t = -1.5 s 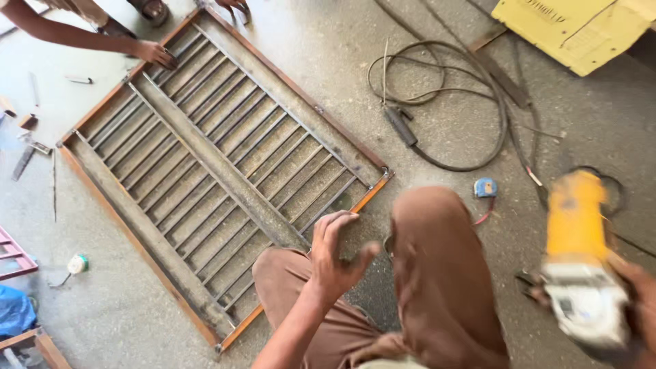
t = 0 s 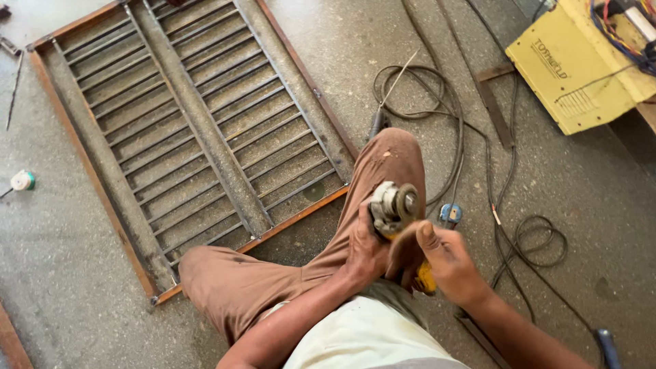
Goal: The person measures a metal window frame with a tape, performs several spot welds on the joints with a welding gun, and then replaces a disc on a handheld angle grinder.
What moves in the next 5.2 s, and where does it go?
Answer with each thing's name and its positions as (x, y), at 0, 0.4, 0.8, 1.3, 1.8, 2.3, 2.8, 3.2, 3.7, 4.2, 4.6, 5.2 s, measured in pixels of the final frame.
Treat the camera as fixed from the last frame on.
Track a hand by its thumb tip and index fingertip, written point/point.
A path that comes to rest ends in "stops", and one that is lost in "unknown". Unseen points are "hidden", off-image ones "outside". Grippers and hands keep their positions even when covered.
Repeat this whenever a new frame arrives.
yellow angle grinder: (405, 234) (390, 241) (397, 238) (395, 236) (394, 238) (393, 247) (364, 260) (370, 264) (369, 264) (328, 266) (288, 274) (261, 274)
green cutting disc: (314, 192) (314, 192) (314, 192) (314, 192) (314, 192) (314, 192) (314, 192) (314, 192) (314, 192) (314, 192) (314, 192) (297, 191)
small worn grinder disc: (406, 201) (383, 182) (384, 194) (400, 186) (379, 197) (357, 208) (334, 220) (340, 224) (337, 222) hidden hidden hidden
metal grinder lock nut: (410, 202) (411, 196) (411, 191) (412, 184) (398, 189) (383, 195) (367, 200) (375, 205) hidden hidden hidden hidden
left hand: (418, 234)/(379, 189) (405, 229)/(370, 184) (413, 226)/(385, 184) (406, 226)/(373, 181) (407, 222)/(368, 175) (410, 235)/(374, 179) (373, 251)/(343, 198) (378, 256)/(351, 204) (378, 255)/(345, 204) (325, 259)/(290, 238) (277, 271)/(236, 287) (248, 275)/(222, 313)
right hand: (425, 229)/(397, 255) (379, 177)/(394, 171) (402, 208)/(394, 180) (411, 198)/(408, 171) (403, 155)/(402, 149) (403, 172)/(393, 170) (366, 207)/(370, 190) (372, 217)/(376, 195) (378, 188)/(377, 188) (380, 221)/(376, 215) (298, 202)/(305, 192) (287, 201)/(300, 188)

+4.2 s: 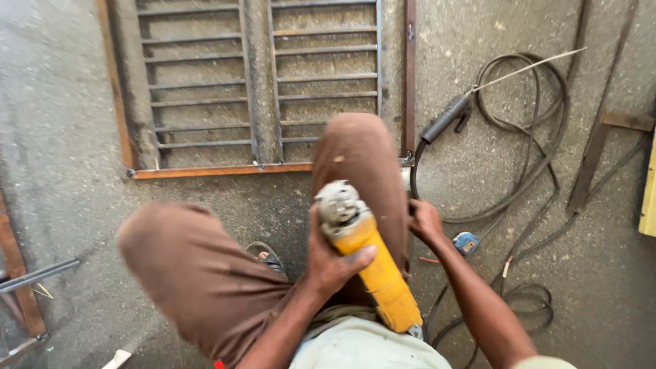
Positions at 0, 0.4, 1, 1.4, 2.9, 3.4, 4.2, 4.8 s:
yellow angle grinder: (369, 258) (316, 233) (288, 216) (282, 219) (277, 215) (277, 217) (284, 214) (281, 212)
green cutting disc: (380, 192) (380, 192) (261, 120) (227, 122) (239, 118) (277, 106) (331, 89) (334, 89)
left hand: (372, 251)/(341, 202) (308, 224)/(255, 211) (275, 208)/(227, 224) (267, 213)/(238, 229) (266, 208)/(236, 225) (264, 209)/(235, 224) (269, 207)/(240, 220) (269, 204)/(240, 215)
right hand: (407, 214)/(407, 206) (341, 148)/(353, 141) (328, 137)/(348, 132) (332, 123)/(316, 121) (325, 120)/(337, 105) (348, 114)/(357, 102) (387, 104)/(401, 89) (389, 98)/(400, 85)

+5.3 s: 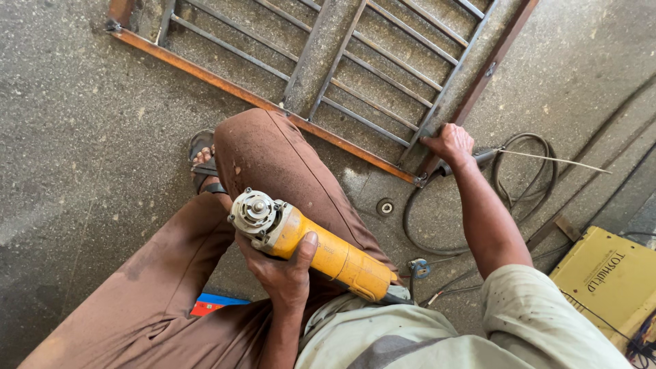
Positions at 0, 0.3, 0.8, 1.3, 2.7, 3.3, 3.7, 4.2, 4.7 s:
yellow angle grinder: (312, 246) (310, 246) (310, 243) (310, 245) (312, 284) (313, 282) (310, 286) (309, 290) (315, 289)
green cutting disc: (425, 141) (424, 139) (426, 136) (376, 120) (267, 227) (264, 233) (260, 233) (260, 238) (270, 235)
metal grinder lock nut: hidden hidden hidden hidden hidden (265, 226) (243, 263) (256, 250) (272, 235)
left hand: (309, 236)/(242, 208) (308, 237)/(243, 210) (306, 233)/(244, 207) (302, 234)/(253, 201) (303, 280)/(255, 221) (307, 279)/(261, 225) (304, 280)/(255, 225) (303, 285)/(261, 230) (310, 281)/(265, 231)
right hand: (422, 141)/(439, 143) (423, 140)/(445, 140) (426, 137)/(448, 135) (394, 121)/(400, 131) (279, 229)/(290, 210) (267, 225)/(248, 210) (277, 268)/(242, 276) (273, 259)/(255, 245) (289, 246)/(289, 221)

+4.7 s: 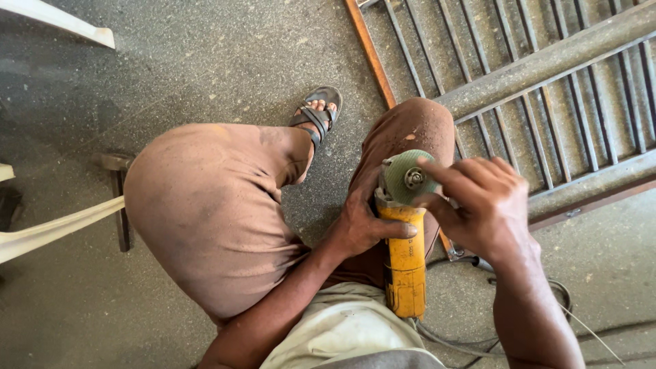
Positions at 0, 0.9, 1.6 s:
yellow angle grinder: (404, 242) (408, 236) (451, 222)
green cutting disc: (412, 177) (415, 163) (497, 190)
metal grinder lock nut: (414, 178) hidden (504, 196)
left hand: (412, 232)/(404, 173) (423, 223)/(405, 165) (480, 226)/(487, 134)
right hand: (422, 195)/(439, 179) (396, 173)/(404, 146) (457, 255)/(421, 193)

